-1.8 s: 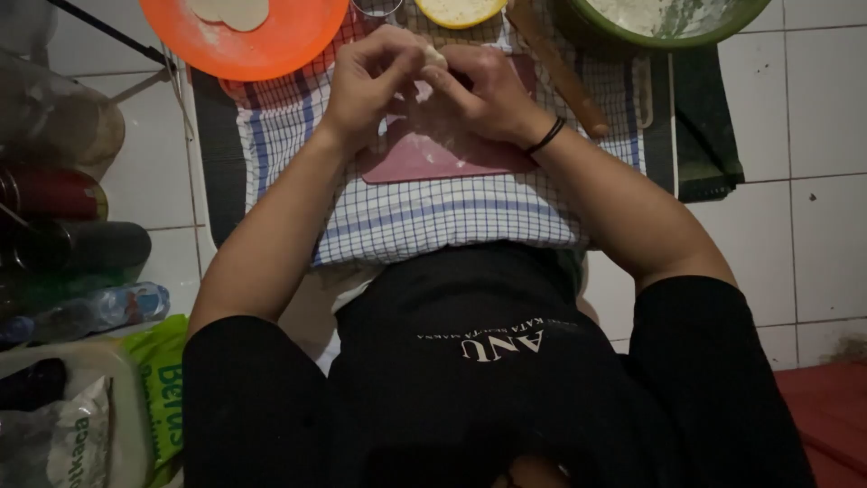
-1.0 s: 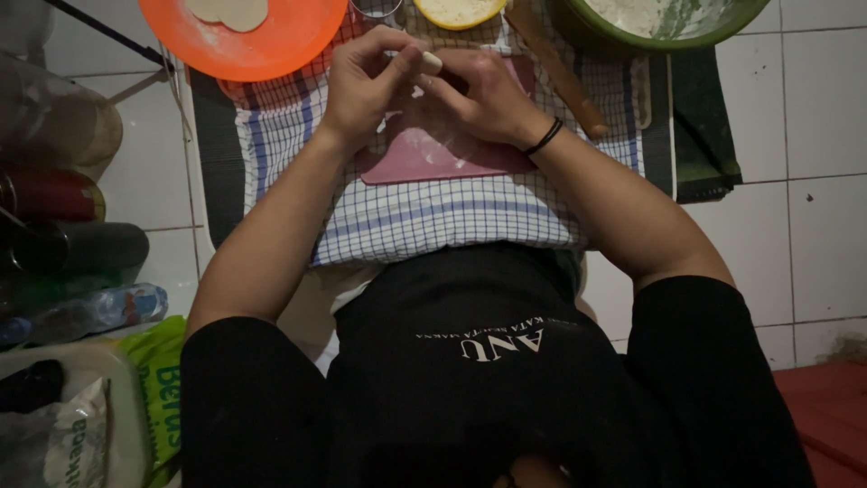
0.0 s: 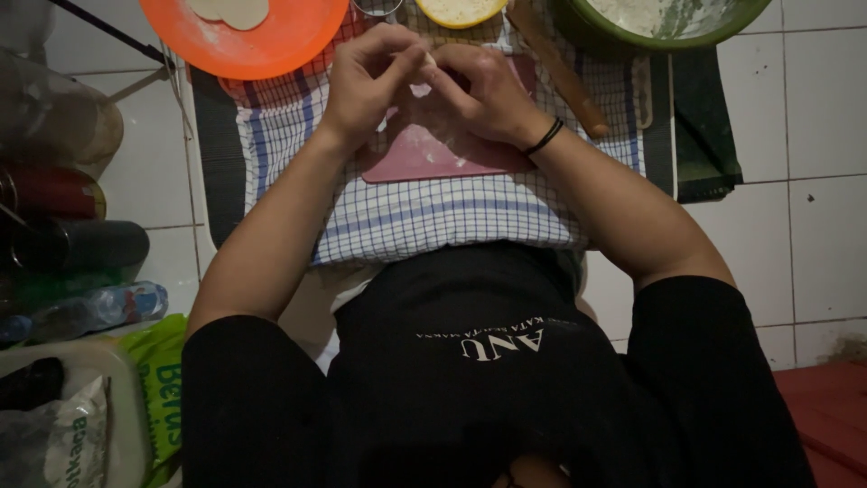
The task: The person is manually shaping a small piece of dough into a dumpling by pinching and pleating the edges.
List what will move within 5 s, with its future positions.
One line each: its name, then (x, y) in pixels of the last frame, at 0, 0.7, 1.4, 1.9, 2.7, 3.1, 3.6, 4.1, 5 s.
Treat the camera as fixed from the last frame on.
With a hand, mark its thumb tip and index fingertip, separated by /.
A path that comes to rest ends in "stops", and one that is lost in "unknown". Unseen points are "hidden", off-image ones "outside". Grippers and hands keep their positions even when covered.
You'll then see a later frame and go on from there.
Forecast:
left hand: (421, 56)/(424, 52) (424, 59)/(425, 53) (420, 57)/(418, 49) (422, 60)/(414, 66) (419, 46)/(428, 74) (436, 59)/(434, 50) (425, 64)/(417, 64) (425, 66)/(425, 64) (421, 59)/(422, 49)
right hand: (427, 73)/(425, 76) (429, 81)/(437, 90) (424, 75)/(433, 88) (426, 83)/(433, 87) (429, 88)/(425, 77) (433, 73)/(438, 77) (421, 87)/(420, 80) (428, 92)/(431, 97) (428, 75)/(432, 85)

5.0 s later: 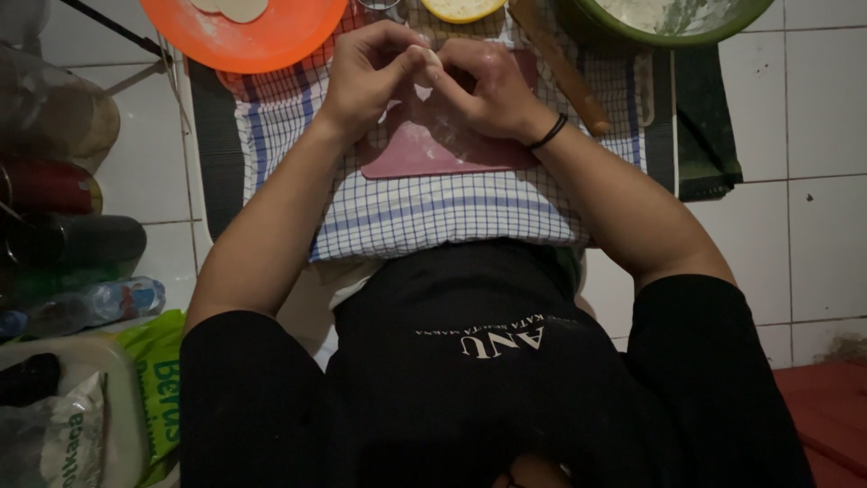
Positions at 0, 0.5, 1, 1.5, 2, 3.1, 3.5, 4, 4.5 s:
small white dough dumpling: (429, 58) (426, 54) (423, 59) (428, 55) (433, 63) (431, 82) (429, 66) stops
left hand: (424, 57)/(425, 46) (430, 64)/(432, 49) (424, 55)/(418, 60) (417, 48)/(419, 43) (429, 58)/(432, 54) (425, 72)/(426, 72) (425, 68)/(431, 65) (422, 63)/(432, 64) (429, 72)/(436, 71)
right hand: (430, 73)/(434, 83) (430, 76)/(425, 77) (427, 91)/(420, 88) (432, 72)/(433, 80) (428, 80)/(429, 95) (428, 106)/(434, 103) (431, 83)/(445, 100) (436, 88)/(433, 91) (435, 96)/(432, 103)

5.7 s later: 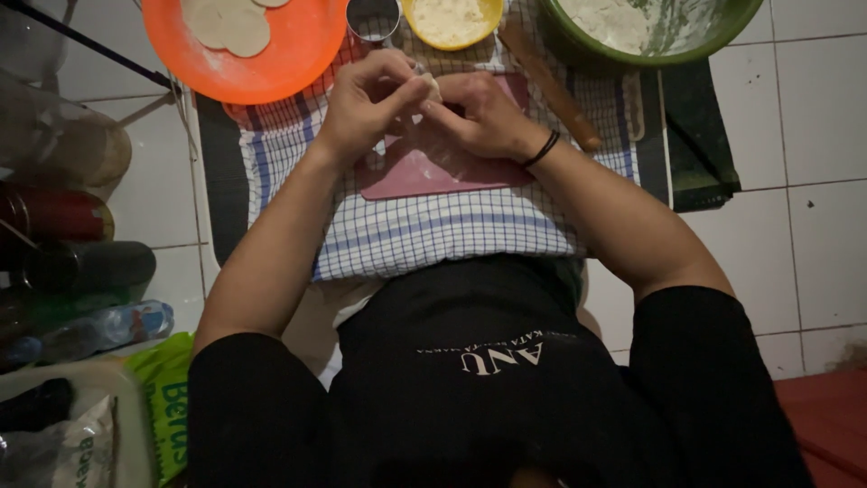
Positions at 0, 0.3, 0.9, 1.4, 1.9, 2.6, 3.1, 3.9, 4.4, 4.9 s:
small white dough dumpling: (429, 88) (427, 89) (423, 80) (418, 86) (417, 90) (416, 97) (414, 99) (412, 98) (418, 103) (411, 103)
left hand: (422, 87)/(416, 92) (421, 88)/(420, 89) (413, 78)/(421, 85) (418, 83)/(415, 81) (445, 114)/(444, 90) (725, 417)/(764, 398) (741, 424)/(776, 424) (738, 419)/(777, 413) (750, 424)/(789, 437) (750, 430)/(799, 416)
right hand: (426, 108)/(439, 122) (427, 108)/(430, 114) (418, 104)/(425, 109) (413, 106)/(417, 102) (430, 109)/(419, 91) (426, 104)/(422, 94) (421, 106)/(422, 100) (421, 106)/(421, 97) (424, 111)/(422, 99) (418, 111)/(411, 100)

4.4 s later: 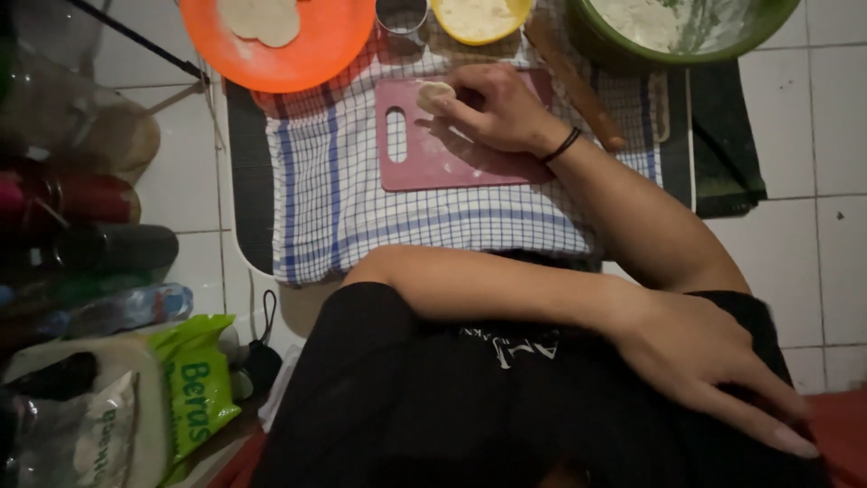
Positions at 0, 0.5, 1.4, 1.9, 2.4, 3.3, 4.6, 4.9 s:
small white dough dumpling: (435, 96) (428, 96) (441, 81) (447, 79) (444, 81) (437, 58) stops
left hand: (768, 431)/(809, 447) (768, 437)/(820, 426) (449, 83)/(445, 66) (442, 76)/(433, 78) (444, 81)/(440, 80) (431, 64)/(434, 67) (433, 67)/(438, 84) (428, 58)/(434, 74)
right hand: (441, 104)/(439, 92) (434, 104)/(428, 93) (443, 97)/(446, 99) (441, 99)/(447, 111) (443, 99)/(456, 110) (441, 82)/(437, 86) (445, 74)/(455, 98) (442, 86)/(444, 95)

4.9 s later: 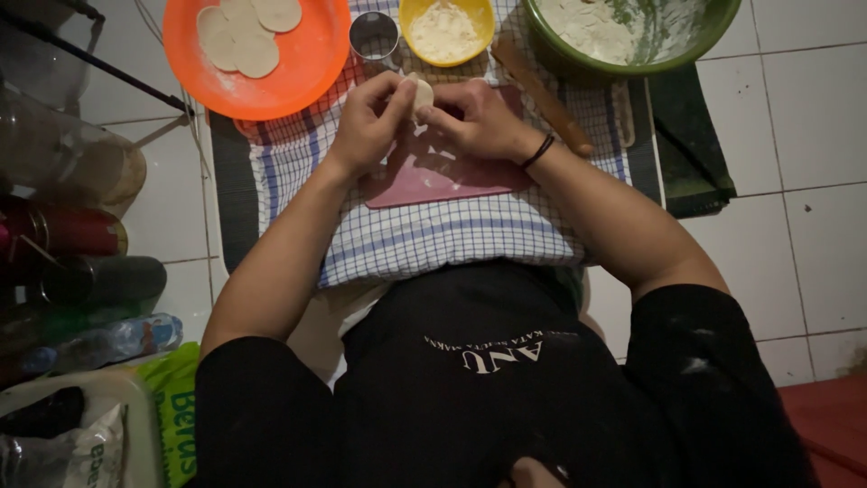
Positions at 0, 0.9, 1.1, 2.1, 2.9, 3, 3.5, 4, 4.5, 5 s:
left hand: (411, 90)/(418, 104) (414, 97)/(413, 104) (419, 105)/(421, 103) (420, 110)/(415, 111) (416, 103)/(411, 107) (419, 107)/(413, 109) (418, 101)/(424, 106) (418, 105)/(422, 95) (414, 98)/(416, 93) (420, 110)/(413, 107)
right hand: (425, 115)/(428, 122) (421, 116)/(426, 129) (423, 121)/(432, 137) (423, 123)/(443, 134) (422, 132)/(422, 137) (418, 138)/(417, 137) (426, 109)/(445, 126) (423, 126)/(430, 137) (424, 121)/(416, 122) (419, 137)/(415, 135)

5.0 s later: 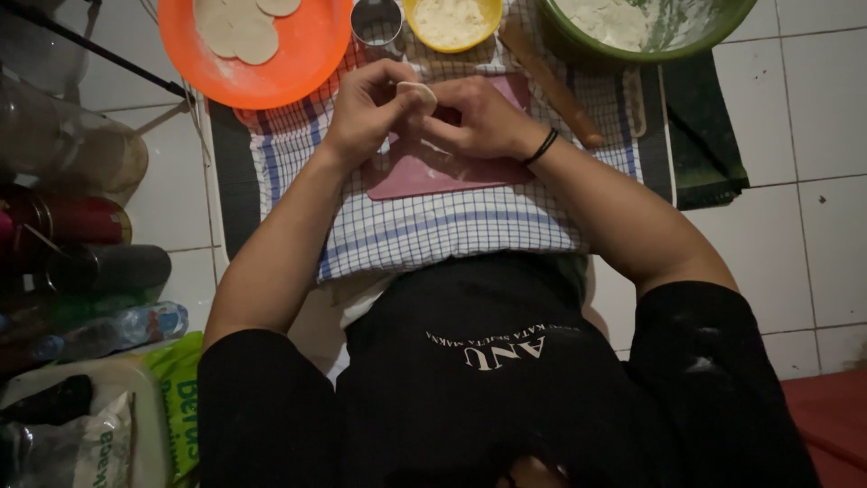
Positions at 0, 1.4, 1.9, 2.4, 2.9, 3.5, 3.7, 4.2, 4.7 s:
left hand: (421, 98)/(414, 94) (415, 85)/(416, 80) (418, 90)/(421, 84) (423, 92)/(425, 88) (422, 90)/(428, 89) (426, 89)/(432, 85) (426, 88)/(434, 85) (425, 86)/(434, 80) (417, 88)/(423, 90)
right hand: (420, 126)/(416, 124) (427, 106)/(433, 117) (428, 110)/(442, 121) (428, 111)/(438, 122) (427, 111)/(436, 120) stops

